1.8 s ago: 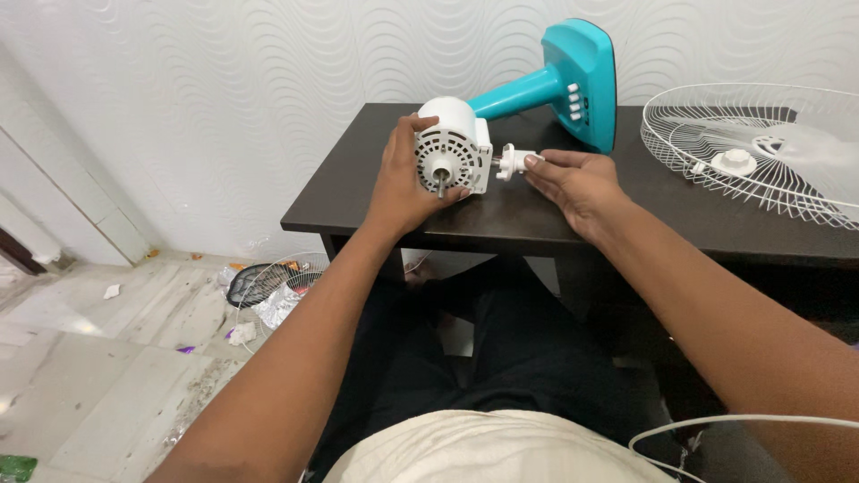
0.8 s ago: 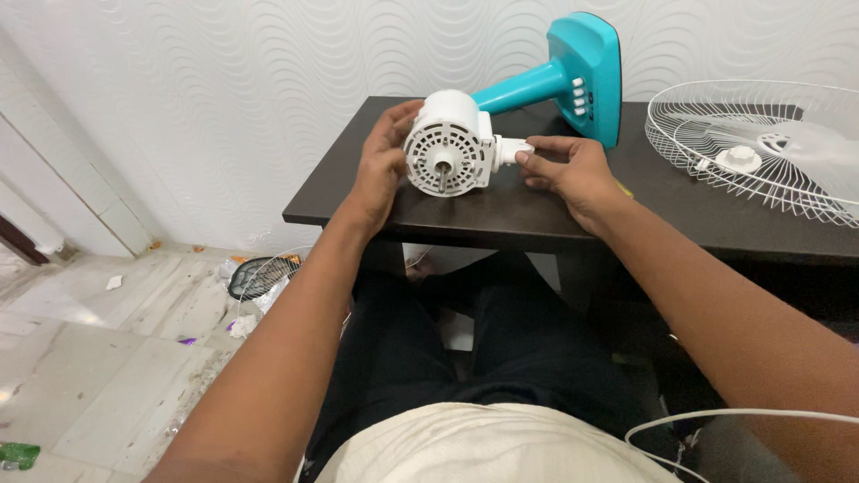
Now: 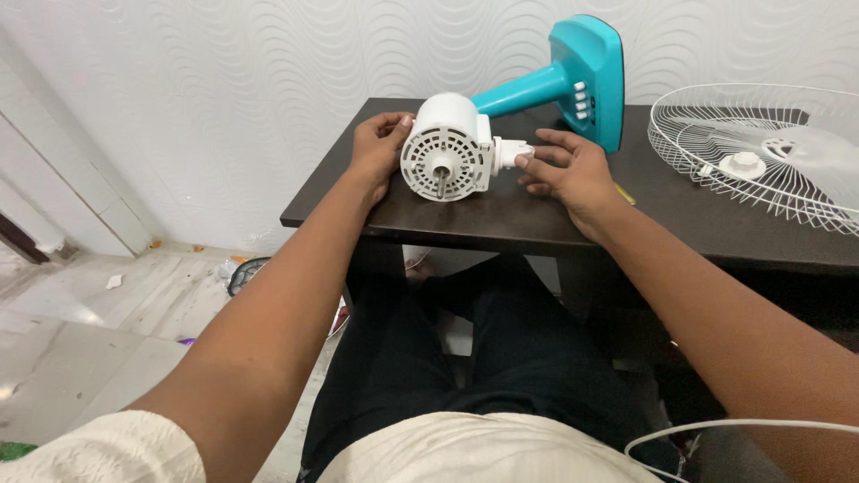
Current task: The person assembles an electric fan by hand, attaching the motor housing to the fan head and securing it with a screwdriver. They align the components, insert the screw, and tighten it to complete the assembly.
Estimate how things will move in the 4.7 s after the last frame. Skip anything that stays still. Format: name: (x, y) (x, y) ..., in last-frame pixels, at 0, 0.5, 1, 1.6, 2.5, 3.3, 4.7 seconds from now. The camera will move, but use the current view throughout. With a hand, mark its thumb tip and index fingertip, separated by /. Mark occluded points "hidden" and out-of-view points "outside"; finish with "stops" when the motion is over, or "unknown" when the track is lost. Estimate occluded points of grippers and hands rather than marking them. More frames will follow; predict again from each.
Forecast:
white fan motor housing: (447, 149) (445, 146) (445, 146) (428, 136) (390, 131) (394, 152) (388, 160)
white plastic neck joint: (510, 154) (509, 150) (509, 149) (493, 128) (451, 131) (451, 129) (435, 118)
teal fan base stand: (576, 83) (576, 83) (576, 83) (576, 83) (576, 83) (576, 83) (593, 102)
left hand: (408, 116)/(413, 119) (408, 113)/(411, 120) (414, 102)/(409, 123) (403, 100)/(405, 109) (393, 98)/(353, 78) (437, 160)/(434, 130) (427, 146)/(420, 113)
right hand: (520, 161)/(538, 133) (520, 163)/(534, 132) (520, 164)/(525, 137) (501, 152)/(512, 110) (456, 138)/(464, 123) (455, 136)/(450, 125) (515, 85)/(503, 84)

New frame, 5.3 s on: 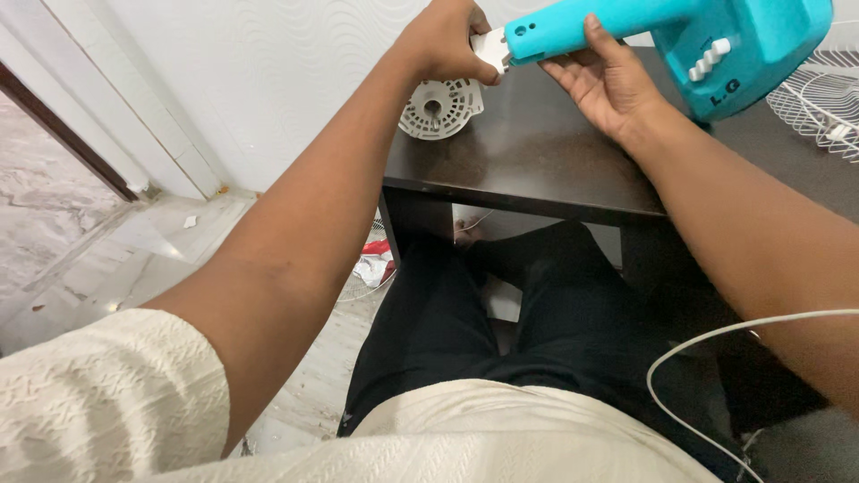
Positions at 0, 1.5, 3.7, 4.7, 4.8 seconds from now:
teal fan base stand: (698, 30) (680, 27) (691, 2) stops
left hand: (487, 84)/(479, 39) (495, 82)/(501, 26) (489, 84)/(501, 37) (494, 86)/(501, 19) (492, 85)/(499, 10)
right hand: (588, 23)/(569, 14) (580, 24)/(553, 20) outside (518, 15)/(520, 6) (514, 16)/(518, 7)

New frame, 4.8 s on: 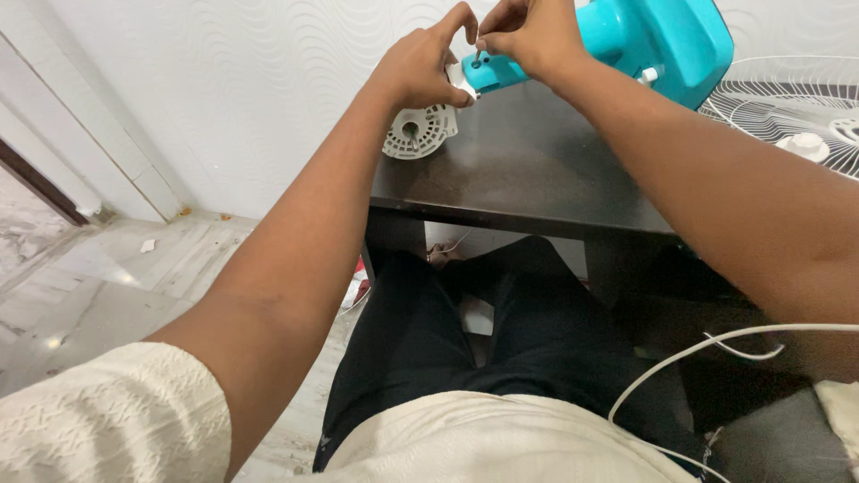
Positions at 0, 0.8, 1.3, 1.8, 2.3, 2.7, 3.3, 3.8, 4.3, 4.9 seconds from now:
teal fan base stand: (638, 40) (641, 39) (642, 38) (627, 30) (632, 36) (608, 38) (653, 28) (654, 16) stops
yellow screwdriver: (659, 170) (659, 170) (659, 170) (659, 170) (635, 160) (583, 21) (504, 14) (492, 17) (483, 23) (494, 22)
left hand: (464, 106)/(468, 38) (465, 103)/(463, 24) (462, 104)/(462, 25) (462, 103)/(458, 24) (463, 103)/(459, 24) (462, 104)/(457, 27) stops
right hand: (482, 44)/(485, 36) (482, 64)/(478, 50) (481, 56)/(479, 47) (597, 117)/(614, 110) (640, 171)/(649, 156) (602, 28)/(622, 5) outside outside (478, 6)/outside outside

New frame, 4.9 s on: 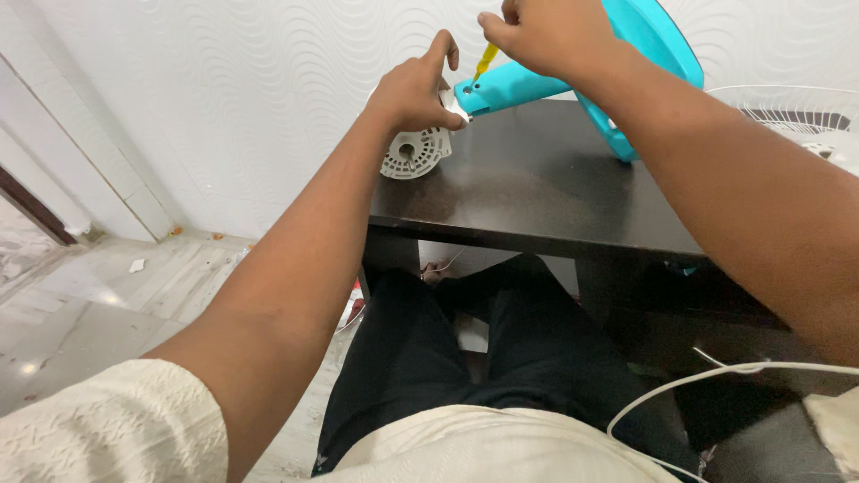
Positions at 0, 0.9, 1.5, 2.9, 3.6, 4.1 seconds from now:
teal fan base stand: (634, 54) (618, 73) (619, 77) (631, 82) stops
yellow screwdriver: (487, 56) (604, 184) stops
left hand: (456, 129)/(449, 63) (461, 131)/(469, 91) stops
right hand: (488, 21)/(513, 28) (673, 143)/(690, 146) (739, 157)/(737, 147) (486, 116)/(481, 114) stops

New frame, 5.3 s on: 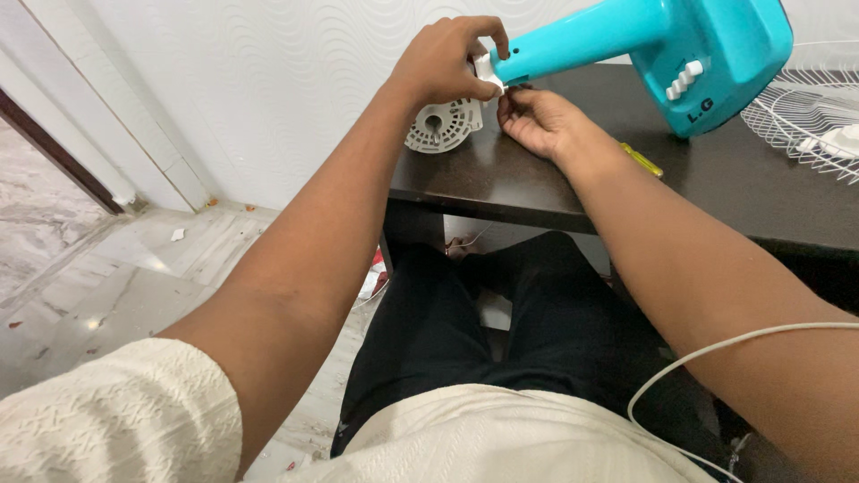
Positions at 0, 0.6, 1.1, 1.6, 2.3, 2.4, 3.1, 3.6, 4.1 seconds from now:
teal fan base stand: (672, 42) (672, 41) (686, 55) (686, 47) (686, 31) (689, 31) (690, 34) (689, 28) (694, 29)
left hand: (490, 97)/(499, 52) (499, 98)/(499, 50) (502, 88)/(492, 47) (520, 75)/(490, 51) stops

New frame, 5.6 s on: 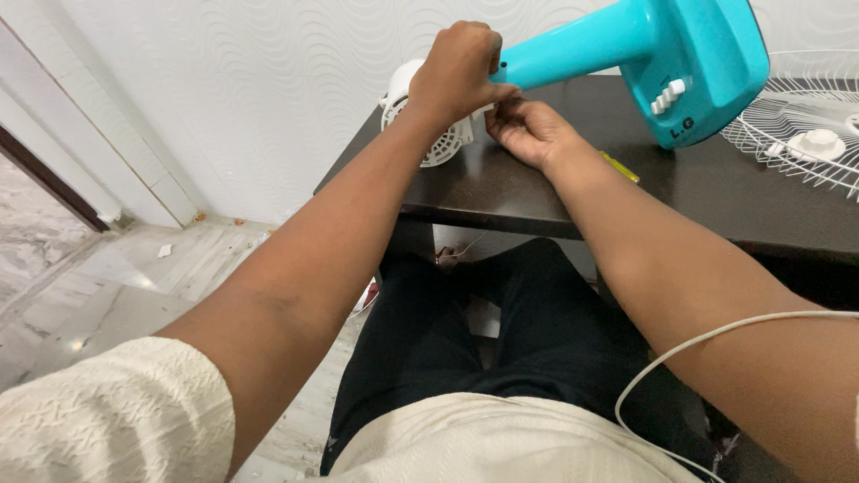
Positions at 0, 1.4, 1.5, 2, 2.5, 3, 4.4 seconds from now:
white fan motor housing: (442, 131) (438, 109) (438, 109) (448, 106) (428, 84) (418, 86) (451, 62)
white plastic neck joint: hidden (487, 100) (487, 100) (491, 100) (473, 62) (472, 74) (491, 88)
teal fan base stand: (667, 48) (644, 58) (644, 58) (648, 61) (619, 54) (597, 73) (640, 45)
left hand: (509, 92)/(487, 72) (460, 176)/(433, 57) (453, 185)/(430, 67) (462, 130)/(464, 75) (434, 53)/(433, 14) (424, 41)/(426, 15) (473, 96)/(415, 12)
right hand: (505, 100)/(505, 92) (557, 104)/(558, 79) (540, 133)/(532, 73) (511, 112)/(511, 80) (498, 84)/(485, 41) (491, 85)/(492, 49) (514, 125)/(506, 73)

